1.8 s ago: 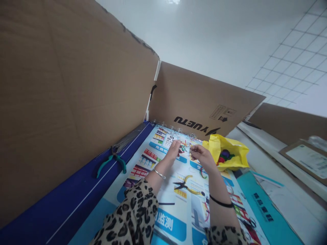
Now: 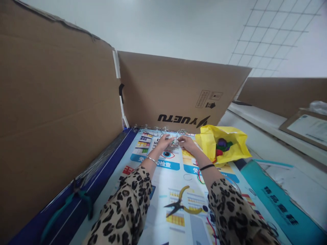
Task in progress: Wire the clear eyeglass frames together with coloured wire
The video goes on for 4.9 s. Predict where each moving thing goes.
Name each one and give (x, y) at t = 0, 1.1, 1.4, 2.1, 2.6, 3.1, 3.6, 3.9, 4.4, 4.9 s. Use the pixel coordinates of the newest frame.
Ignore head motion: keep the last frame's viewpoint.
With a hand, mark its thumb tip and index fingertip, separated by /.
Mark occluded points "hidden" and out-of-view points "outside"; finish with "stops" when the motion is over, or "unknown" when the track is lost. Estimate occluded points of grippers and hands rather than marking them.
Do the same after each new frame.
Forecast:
left hand: (175, 138)/(172, 135) (172, 139)/(169, 138) (165, 142)/(166, 142) (172, 149)/(173, 143) (170, 149)/(170, 148) (169, 181)/(167, 179) (149, 205)/(150, 197) (146, 211)/(150, 203) (129, 207)/(136, 205) outside
right hand: (180, 144)/(179, 141) (186, 148)/(184, 144) (182, 149)/(180, 149) (180, 148)/(180, 141) (189, 140)/(187, 141) (221, 172)/(216, 171) unknown

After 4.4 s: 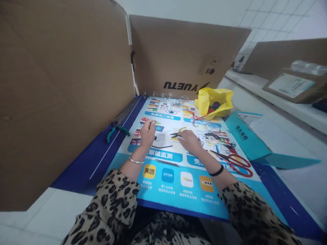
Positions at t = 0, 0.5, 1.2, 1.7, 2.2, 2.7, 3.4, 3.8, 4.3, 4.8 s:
bundle of short straight wires: (167, 163) (167, 163) (172, 161) (173, 152) (171, 153) (170, 152) stops
left hand: (153, 121)/(156, 123) (176, 152)/(175, 150) (169, 159)/(168, 158) (171, 150)/(169, 151) (156, 156)/(157, 151) (160, 151)/(161, 151) (158, 133)/(163, 133) (158, 133)/(164, 134) (155, 131)/(161, 134) (157, 133)/(164, 135)
right hand: (179, 138)/(178, 134) (179, 139)/(178, 134) (180, 137)/(178, 134) (181, 137)/(179, 133) (187, 152)/(185, 154) (181, 150)/(179, 153) (185, 141)/(179, 137) (182, 141)/(177, 139) (184, 144)/(179, 139) (183, 147)/(178, 139)

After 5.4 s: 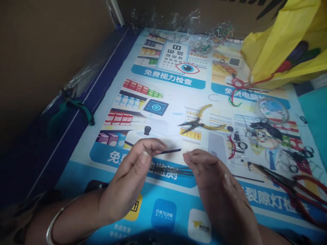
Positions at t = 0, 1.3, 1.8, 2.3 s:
left hand: (144, 151)/(163, 148) (166, 171)/(173, 177) (169, 170)/(171, 175) (168, 168)/(172, 173)
right hand: (213, 170)/(196, 153) (186, 174)/(176, 170) (188, 177)/(178, 172) (184, 177)/(177, 173)

